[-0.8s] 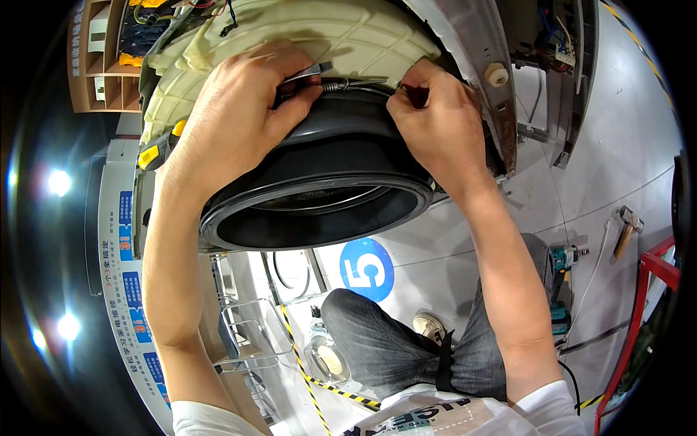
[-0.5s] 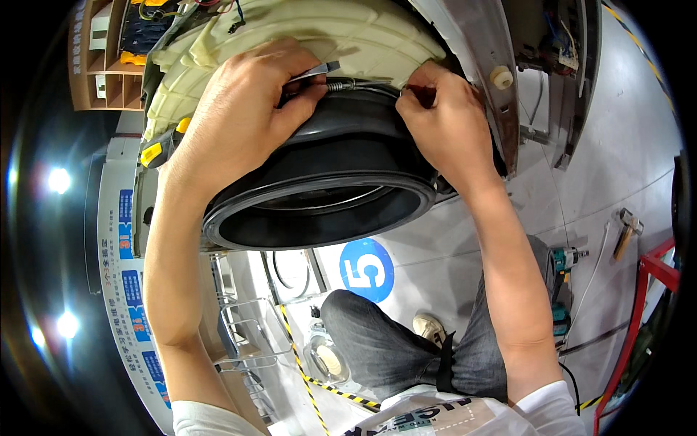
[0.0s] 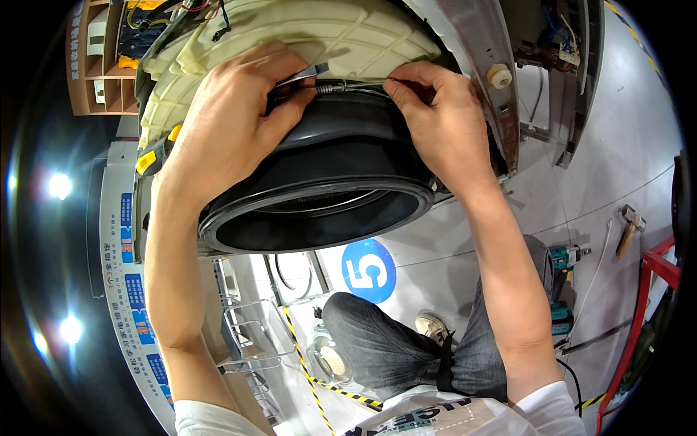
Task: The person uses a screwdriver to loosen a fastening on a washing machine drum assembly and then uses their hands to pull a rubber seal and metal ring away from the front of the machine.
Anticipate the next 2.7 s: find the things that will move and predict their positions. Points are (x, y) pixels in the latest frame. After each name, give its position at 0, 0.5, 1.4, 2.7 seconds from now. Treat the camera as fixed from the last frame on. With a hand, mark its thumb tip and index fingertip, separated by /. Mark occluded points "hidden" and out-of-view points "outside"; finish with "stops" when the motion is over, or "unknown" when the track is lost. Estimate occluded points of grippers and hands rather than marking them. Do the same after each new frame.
left hand: (301, 93)/(295, 76) (316, 104)/(308, 77) (314, 103)/(322, 81) (296, 107)/(315, 67)
right hand: (391, 87)/(400, 83) (380, 89)/(389, 84) (381, 85)/(383, 81) (411, 89)/(413, 85)

